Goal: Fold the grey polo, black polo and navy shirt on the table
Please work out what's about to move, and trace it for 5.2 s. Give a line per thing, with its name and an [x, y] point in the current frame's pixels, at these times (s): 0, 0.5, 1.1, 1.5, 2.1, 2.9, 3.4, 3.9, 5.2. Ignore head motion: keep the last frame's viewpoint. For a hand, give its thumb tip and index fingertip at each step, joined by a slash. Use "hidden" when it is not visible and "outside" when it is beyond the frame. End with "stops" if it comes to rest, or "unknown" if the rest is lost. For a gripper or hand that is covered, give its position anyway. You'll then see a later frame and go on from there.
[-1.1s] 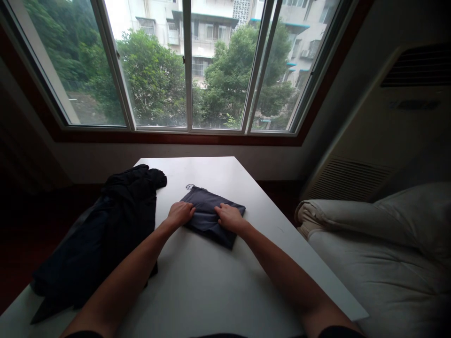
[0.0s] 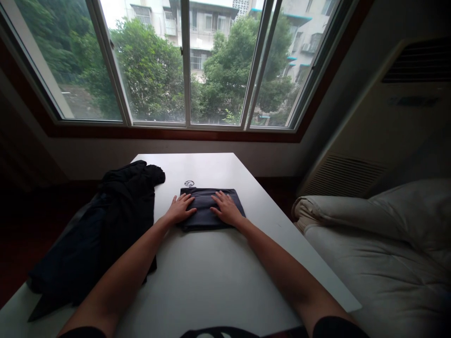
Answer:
grey polo shirt: [211, 208] [211, 208] [211, 208] [212, 208] [223, 196] [230, 196] [235, 196] [235, 199] [244, 184]
left hand: [196, 210]/[195, 199] [199, 213]/[202, 200] [200, 214]/[201, 200] [198, 211]/[200, 200] [188, 199]/[190, 193] [192, 205]/[194, 200] [194, 207]/[196, 203] stops
right hand: [213, 208]/[213, 197] [232, 198]/[235, 193] [218, 206]/[218, 198] [213, 208]/[215, 198] [208, 208]/[211, 198] [224, 198]/[221, 197] [234, 220]/[235, 209] [248, 210]/[243, 203] [241, 193]/[240, 186]

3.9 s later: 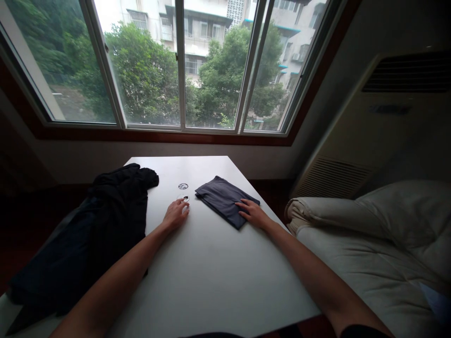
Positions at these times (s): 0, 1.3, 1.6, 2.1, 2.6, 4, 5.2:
grey polo shirt: [228, 200] [237, 185] [236, 185] [236, 188] [234, 183] [233, 179] [233, 179]
black polo shirt: [119, 213] [119, 213] [119, 213] [119, 213] [119, 213] [119, 213] [143, 199]
right hand: [240, 211]/[236, 204] [233, 194]/[233, 188] [233, 195]/[232, 189] [234, 200]/[233, 193] [234, 192]/[232, 187] [230, 192]/[230, 190] [227, 192]/[225, 193]

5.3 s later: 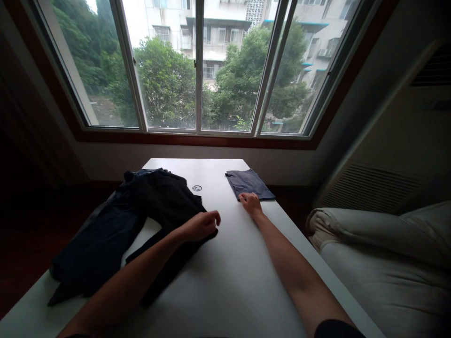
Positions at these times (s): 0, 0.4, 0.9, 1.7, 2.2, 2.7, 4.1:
black polo shirt: [171, 207] [217, 254] [216, 254] [217, 263] [219, 269] [216, 260] [190, 217]
left hand: [213, 227]/[218, 227] [206, 218]/[209, 218] [179, 204]/[177, 196] [199, 214]/[202, 211] [209, 252]/[224, 243] [198, 207]/[203, 193] [166, 172]/[167, 172]
right hand: [241, 197]/[239, 198] [235, 200]/[234, 200] [232, 200]/[232, 199] [220, 204]/[227, 215] [210, 214]/[212, 214] [214, 202]/[213, 201] [233, 197]/[232, 198]

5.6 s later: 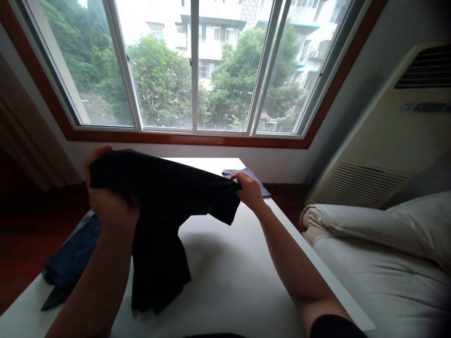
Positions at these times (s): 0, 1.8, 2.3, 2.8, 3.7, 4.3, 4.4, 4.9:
black polo shirt: [162, 205] hidden [202, 234] [202, 235] [198, 233] [197, 233] [197, 234] [195, 230]

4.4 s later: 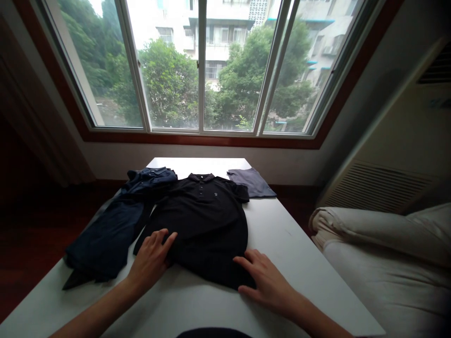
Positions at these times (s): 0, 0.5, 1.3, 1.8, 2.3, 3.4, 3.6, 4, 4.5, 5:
black polo shirt: [201, 228] [199, 225] [202, 223] [203, 223] [202, 223] [201, 218] [201, 228] [201, 246] [199, 238] [196, 235]
left hand: [163, 253]/[177, 235] [167, 260]/[186, 249] [156, 244]/[162, 245] [171, 271]/[181, 253] [169, 253]/[174, 254] [156, 240]/[163, 238] [153, 261]/[158, 264] [161, 257]/[169, 254] [168, 191]/[165, 186] [166, 182]/[160, 177]
right hand: [243, 286]/[234, 260] [245, 265]/[240, 263] [267, 236]/[262, 232] [264, 243]/[260, 242] [257, 250]/[249, 238] [271, 236]/[265, 239] [271, 255]/[267, 259] [264, 242]/[256, 251] [237, 189]/[237, 189] [232, 189]/[236, 182]

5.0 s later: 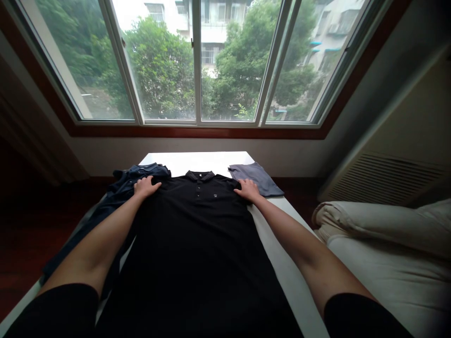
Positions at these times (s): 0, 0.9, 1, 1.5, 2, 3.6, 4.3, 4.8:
black polo shirt: [196, 242] [197, 233] [197, 233] [198, 228] [198, 228] [194, 232] stops
left hand: [161, 183]/[153, 178] [155, 179]/[161, 179] [155, 179]/[158, 180] [182, 184]/[181, 180] [192, 184]/[187, 178] [283, 320]/[278, 306] [268, 326]/[270, 315] outside/[275, 331]
right hand: [235, 189]/[239, 181] [240, 175]/[242, 175] [242, 177]/[244, 177] [223, 181]/[223, 180] [207, 185]/[211, 178] unknown

